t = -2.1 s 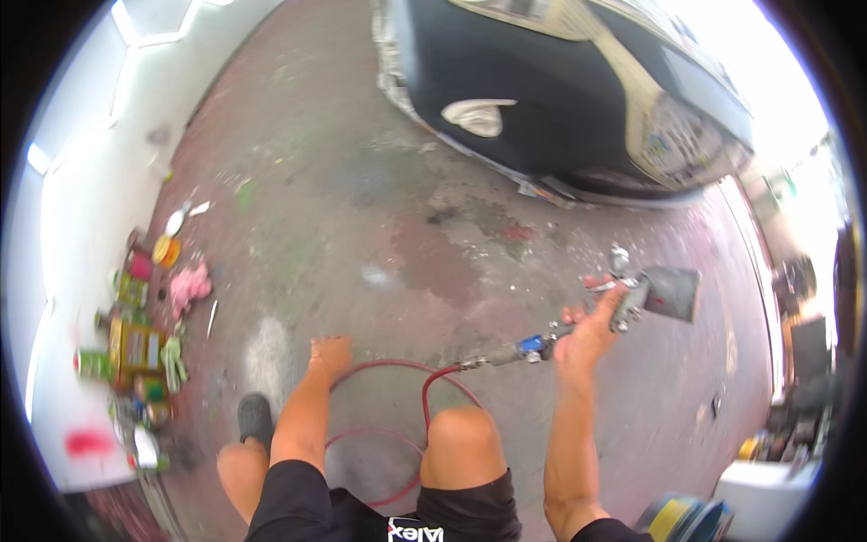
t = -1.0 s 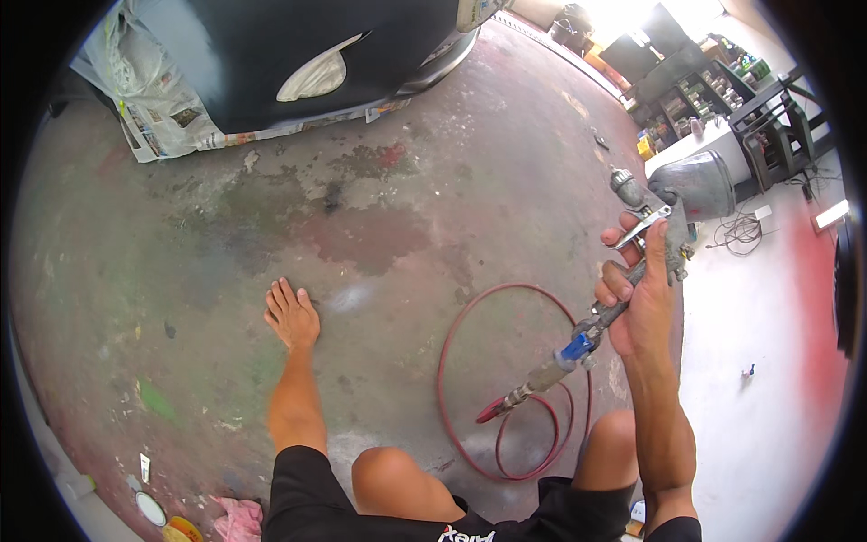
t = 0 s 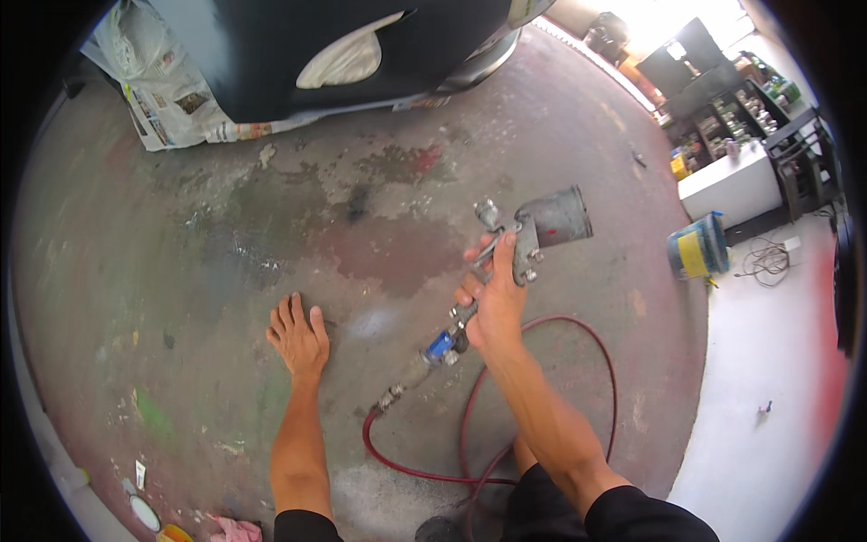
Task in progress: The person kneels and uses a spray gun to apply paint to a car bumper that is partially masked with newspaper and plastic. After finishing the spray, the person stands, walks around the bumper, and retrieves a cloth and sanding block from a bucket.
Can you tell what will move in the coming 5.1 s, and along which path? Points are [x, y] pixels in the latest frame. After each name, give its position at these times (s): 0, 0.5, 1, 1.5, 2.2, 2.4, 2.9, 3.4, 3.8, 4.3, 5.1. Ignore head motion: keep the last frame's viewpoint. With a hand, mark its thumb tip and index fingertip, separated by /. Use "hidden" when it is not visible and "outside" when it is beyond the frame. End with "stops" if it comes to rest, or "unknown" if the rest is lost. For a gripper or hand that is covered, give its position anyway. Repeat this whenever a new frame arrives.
metal spray gun with paint cup and red air hose: [523, 241] [447, 190] [456, 157] [462, 156] [486, 155] [500, 152] [482, 154] [447, 171] [461, 179] [388, 186] [344, 190]
left hand: [315, 311]/[294, 297] [298, 315]/[283, 301] [282, 331]/[268, 315] [276, 339]/[260, 323] [273, 342]/[255, 326] [273, 342]/[252, 328] [274, 343]/[254, 327] [276, 343]/[255, 326] [281, 339]/[261, 322] [279, 343]/[261, 326] [240, 372]/[239, 355]
right hand: [512, 234]/[486, 242] [437, 183]/[415, 192] [454, 142]/[427, 155] [465, 148]/[438, 166] [489, 146]/[464, 160] [502, 145]/[478, 156] [486, 145]/[462, 159] [450, 160]/[427, 181] [469, 142]/[447, 164] [384, 174]/[365, 203] [333, 183]/[319, 211]

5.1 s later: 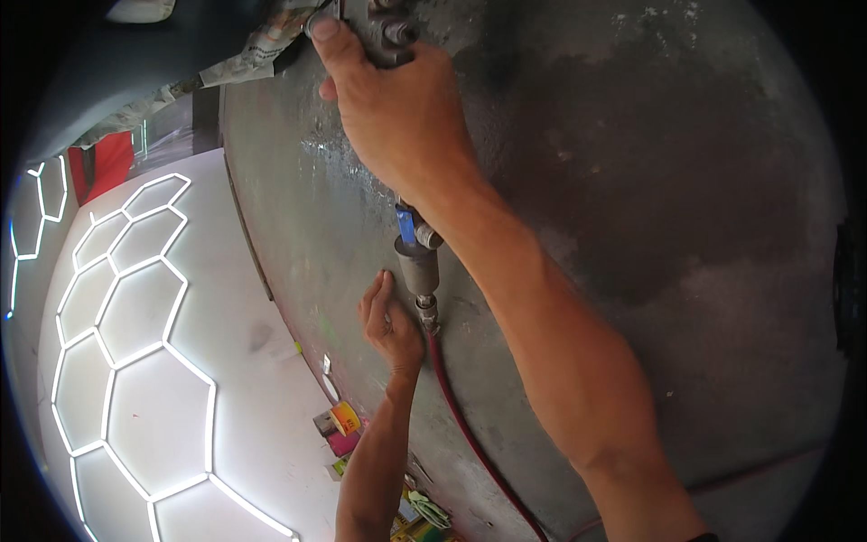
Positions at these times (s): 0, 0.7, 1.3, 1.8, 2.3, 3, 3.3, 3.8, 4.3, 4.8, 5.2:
metal spray gun with paint cup and red air hose: [375, 22] [322, 43] [405, 15] [361, 1] outside outside hidden hidden hidden hidden hidden
left hand: [385, 301]/[386, 278] [352, 314]/[364, 290] [363, 305]/[364, 287] [369, 296]/[367, 283] [367, 295]/[364, 282] [363, 289]/[360, 275] [365, 292]/[360, 275] [360, 290]/[355, 273] [349, 284]/[343, 272] [390, 241]/[369, 249] [375, 245]/[364, 249]
right hand: [320, 34]/[336, 98] [277, 56]/[289, 98] [336, 3]/[342, 74] [309, 5]/[319, 61] outside/[369, 20] outside unknown

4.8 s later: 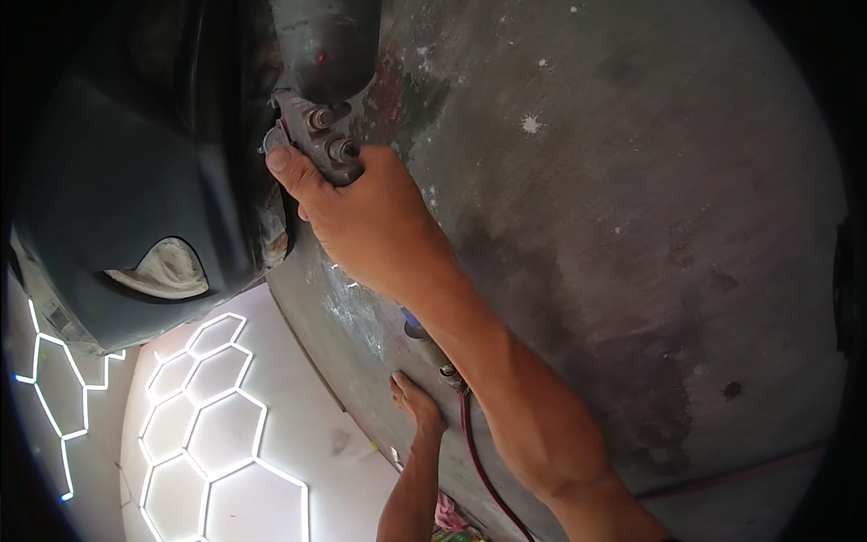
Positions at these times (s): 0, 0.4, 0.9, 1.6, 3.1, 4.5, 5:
metal spray gun with paint cup and red air hose: [317, 129] outside [331, 41] [332, 31] [213, 348] [243, 358] [251, 354]
left hand: [400, 371]/[393, 374] [392, 375]/[391, 375] [389, 375]/[389, 374] [392, 375]/[391, 376] [426, 353]/[418, 343] [450, 391]/[429, 378] [450, 388]/[428, 375]
right hand: [276, 152]/[302, 207] outside/[332, 69] [280, 60]/[310, 125] [274, 57]/[312, 126] [248, 379]/[244, 336] [269, 374]/[275, 348] [274, 370]/[282, 343]

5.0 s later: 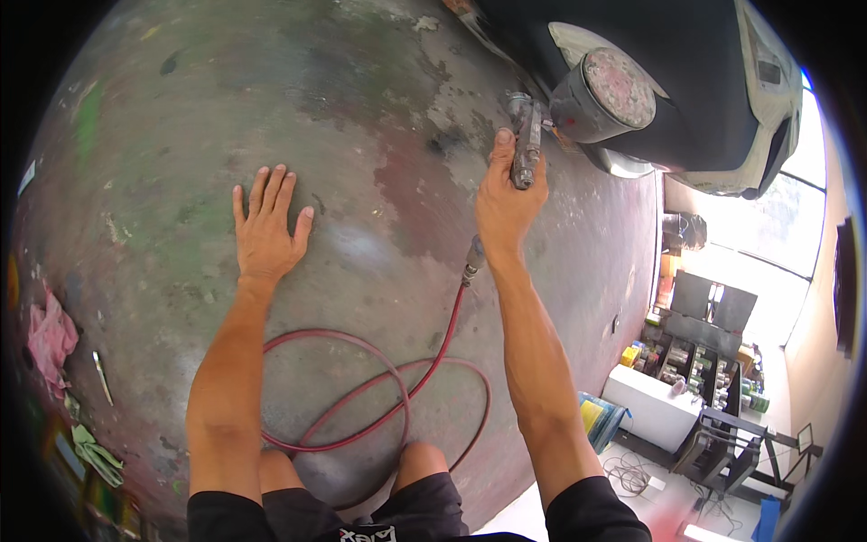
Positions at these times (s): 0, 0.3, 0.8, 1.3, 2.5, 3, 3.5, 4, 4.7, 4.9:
metal spray gun with paint cup and red air hose: [531, 135] [573, 183] [574, 206] [598, 224] [609, 240] [614, 260] [591, 206] [614, 187] [627, 197] [652, 226]
left hand: [303, 209]/[290, 174] [298, 208]/[286, 173] [297, 206]/[283, 172] [293, 204]/[279, 171] [290, 204]/[278, 170] [280, 203]/[268, 170] [285, 206]/[273, 173] stops
right hand: [501, 133]/[503, 142] [553, 181]/[548, 189] [556, 202]/[547, 209] [582, 217]/[571, 225] [596, 230]/[578, 236] [603, 250]/[580, 256] [581, 197]/[544, 212] [604, 172]/[565, 177] [609, 181]/[578, 185] [638, 212]/[609, 215]

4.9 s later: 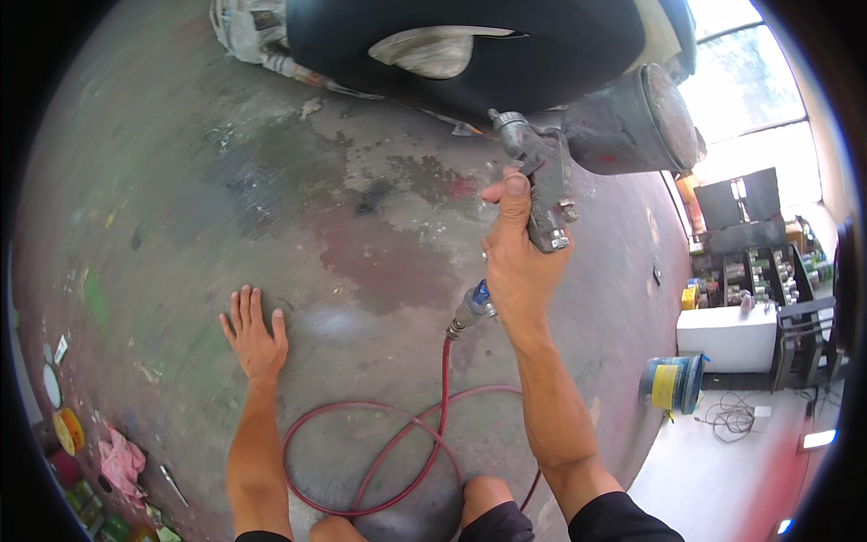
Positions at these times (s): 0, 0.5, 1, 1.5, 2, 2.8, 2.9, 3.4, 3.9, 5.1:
metal spray gun with paint cup and red air hose: [549, 173] [609, 200] [526, 170] [480, 230] [637, 438] [666, 409] [655, 386] [596, 331] [570, 338] [166, 151]
right hand: [514, 172]/[499, 193] [576, 188]/[561, 200] [494, 175]/[492, 189] [452, 254]/[450, 246] [601, 445]/[599, 406] [653, 414]/[636, 372] [646, 392]/[622, 353] [604, 338]/[558, 319] [580, 367]/[548, 342] [602, 497]/[549, 500]

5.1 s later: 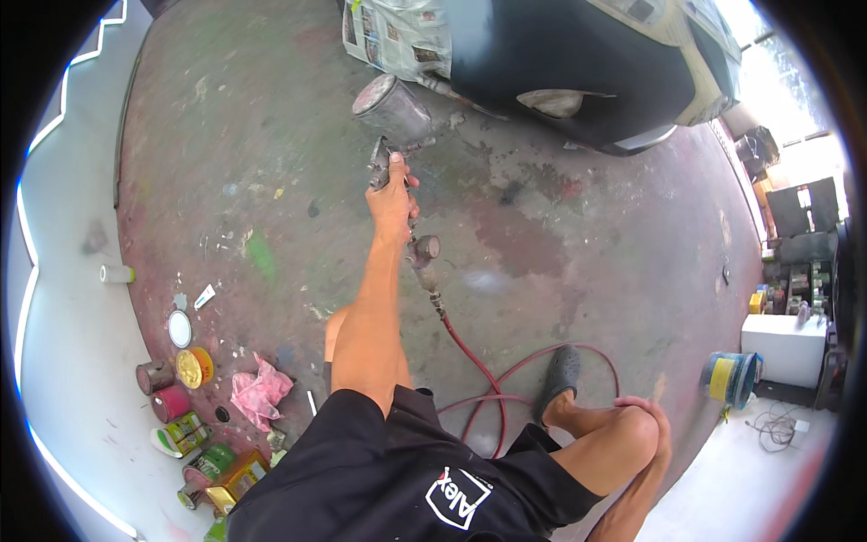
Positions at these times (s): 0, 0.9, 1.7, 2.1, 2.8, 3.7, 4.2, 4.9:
metal spray gun with paint cup and red air hose: [386, 152] [330, 97] [456, 171] [583, 216] [607, 215] [632, 219] [673, 253] [675, 238]
left hand: [398, 153]/[409, 169] [326, 86]/[356, 105] [465, 183]/[460, 189] [580, 231]/[566, 217] [606, 231]/[597, 214] [635, 233]/[622, 220] [679, 268]/[660, 252] [669, 314]/[665, 280]
right hand: [654, 401]/[622, 405] [681, 391]/[663, 377] [605, 408]/[641, 385] [642, 421]/[648, 399] [647, 373]/[629, 379] [566, 380]/[567, 391] [656, 304]/[656, 280] [678, 237]/[656, 245]

